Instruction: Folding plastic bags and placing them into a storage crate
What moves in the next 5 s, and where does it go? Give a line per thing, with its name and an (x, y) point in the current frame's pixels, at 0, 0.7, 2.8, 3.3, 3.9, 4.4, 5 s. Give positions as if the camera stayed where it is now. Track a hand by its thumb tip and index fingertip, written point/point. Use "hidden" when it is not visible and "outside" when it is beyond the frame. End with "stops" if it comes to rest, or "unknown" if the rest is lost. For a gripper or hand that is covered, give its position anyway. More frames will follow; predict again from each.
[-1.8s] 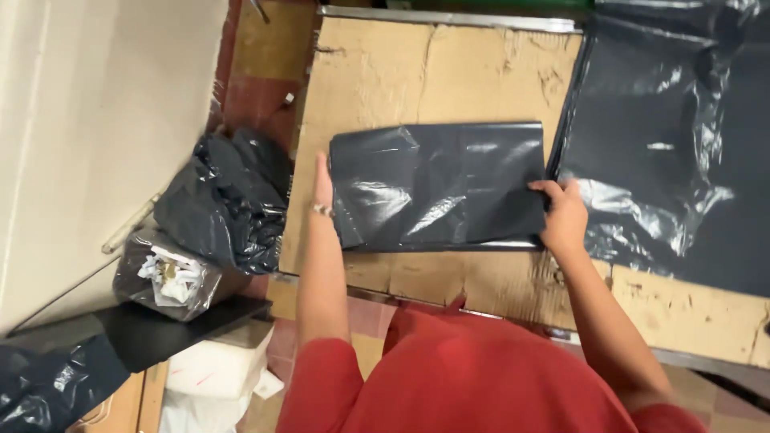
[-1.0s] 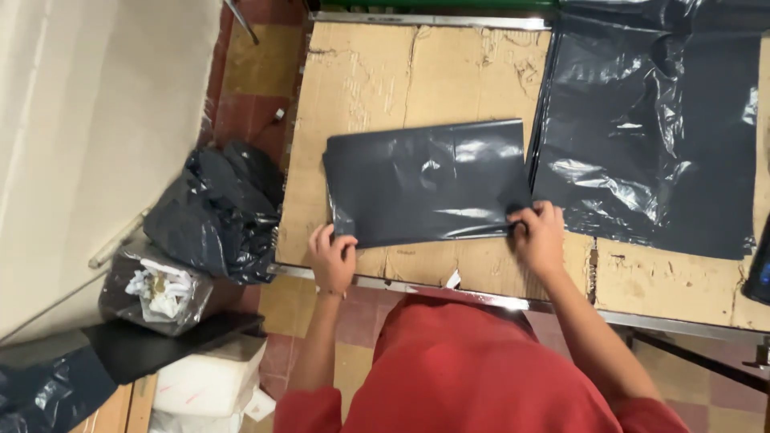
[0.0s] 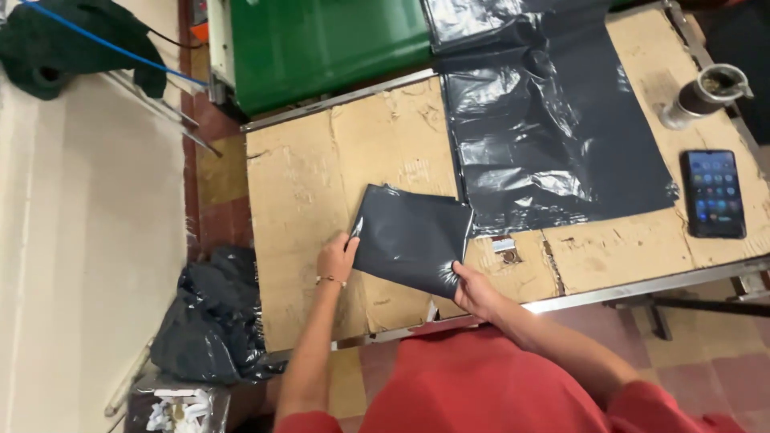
black plastic bag: (411, 238) (327, 227) stops
black plastic bag: (541, 84) (535, 86) (530, 169) (492, 168) (493, 145) (488, 130) (501, 200)
left hand: (358, 237)/(350, 248) (434, 202)/(440, 179) (433, 201)/(434, 181) (416, 142)/(407, 147) (407, 131)/(403, 122) (484, 160)/(477, 151) (396, 149)/(404, 174)
right hand: (452, 259)/(446, 262) (584, 164)/(620, 147) (734, 175)/(740, 142) (568, 100)/(573, 101) (542, 95)/(564, 90) (535, 58)/(539, 59) (611, 199)/(597, 204)

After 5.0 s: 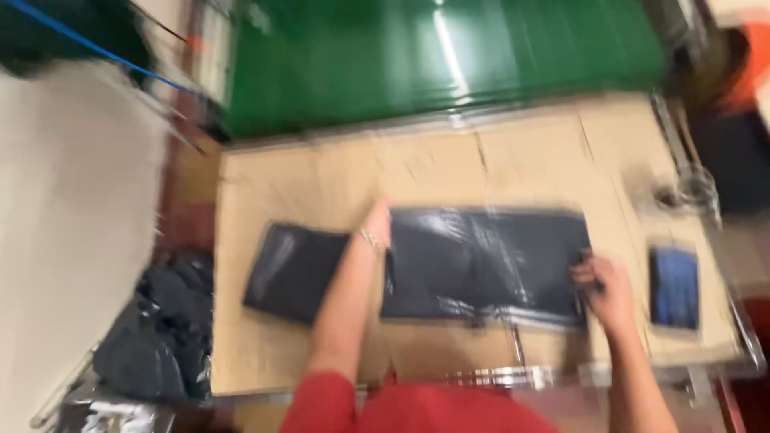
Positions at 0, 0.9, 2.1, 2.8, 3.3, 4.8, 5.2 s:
black plastic bag: (295, 274) (295, 274) (295, 274) (295, 274) (323, 296) hidden hidden
black plastic bag: (485, 265) (489, 263) (563, 299) (312, 260) (337, 287) hidden hidden
left hand: (387, 194)/(392, 216) (430, 319)/(425, 318) (535, 259)/(531, 260) (272, 255)/(248, 254) (316, 277)/(311, 257) (343, 166)/(343, 167) (314, 124)/(323, 127)
right hand: (592, 281)/(578, 284) (495, 322)/(488, 299) (561, 342)/(560, 334) (348, 284)/(353, 273) (375, 287)/(395, 231) (511, 208)/(508, 195) (497, 104)/(478, 116)

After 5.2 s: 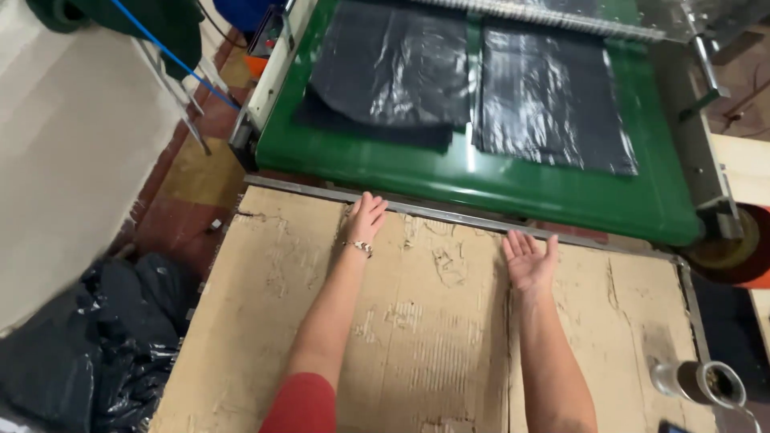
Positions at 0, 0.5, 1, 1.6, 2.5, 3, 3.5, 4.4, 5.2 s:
black plastic bag: (387, 70) (373, 168) (361, 349) (338, 360) (301, 386) outside (348, 344) (350, 320) (337, 396)
black plastic bag: (553, 99) (566, 172) (556, 334) stops
left hand: (368, 191)/(372, 192) (357, 228)/(347, 233) outside (263, 401)/(251, 402) outside outside (257, 285)/(248, 275) (364, 357)/(363, 335) (259, 359)/(230, 335)
right hand: (557, 234)/(529, 233) (561, 277)/(552, 282) (468, 392)/(449, 387) (430, 409)/(434, 413) (408, 411)/(414, 383) outside (435, 261)/(448, 263) (407, 232)/(416, 218) outside/(437, 404)

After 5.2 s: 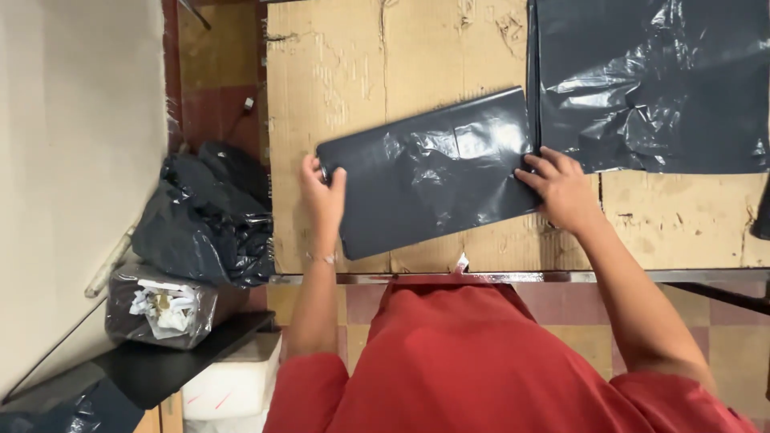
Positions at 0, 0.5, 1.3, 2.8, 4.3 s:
black plastic bag: (427, 171) (429, 195) (469, 199) (403, 168) (403, 168)
black plastic bag: (652, 78) (652, 78) (652, 78) outside (577, 121)
left hand: (343, 172)/(310, 157) (418, 286)/(410, 278) (415, 180)/(392, 169) (554, 126)/(572, 99) (487, 74)/(468, 70)
right hand: (544, 205)/(521, 175) (407, 276)/(403, 251) (539, 242)/(567, 199) outside (693, 25)/outside

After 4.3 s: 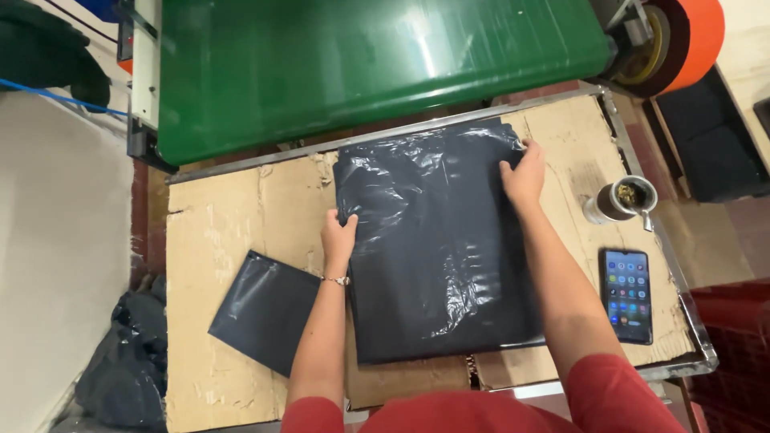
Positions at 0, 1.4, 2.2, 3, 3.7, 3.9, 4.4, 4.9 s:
black plastic bag: (267, 313) (267, 313) (267, 313) (267, 313) (267, 313) (283, 313) (283, 363) outside
black plastic bag: (439, 244) (446, 292) (469, 310) (524, 305) (256, 333) (263, 328) (278, 391) outside
left hand: (355, 216)/(341, 212) (334, 237)/(360, 240) (469, 389)/(457, 380) (487, 266)/(469, 252) (226, 303)/(206, 309) (240, 296)/(219, 303) (266, 344)/(263, 324) outside
right hand: (504, 163)/(526, 141) (536, 305)/(534, 309) (452, 377)/(452, 350) (542, 347)/(535, 344) (329, 332)/(331, 324) (330, 323)/(335, 315) (316, 364)/(331, 310) outside

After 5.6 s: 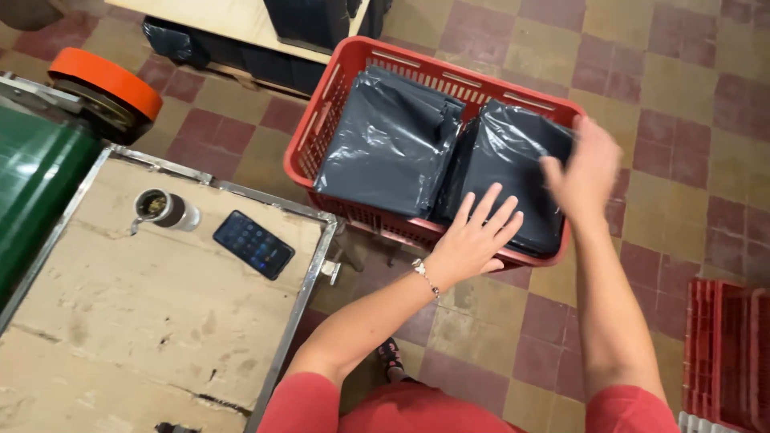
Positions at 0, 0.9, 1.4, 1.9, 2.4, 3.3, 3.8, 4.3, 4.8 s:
black plastic bag: (511, 174) (507, 182) (444, 242) hidden hidden hidden hidden hidden hidden
left hand: (498, 266)/(521, 217) (499, 274)/(501, 228) (295, 419)/(301, 411) outside outside outside outside outside outside
right hand: (547, 158)/(580, 120) (467, 173)/(471, 127) (317, 276)/(320, 283) (151, 401)/(147, 398) (116, 350)/(116, 342) (24, 297)/(55, 299) outside outside outside/(131, 428)

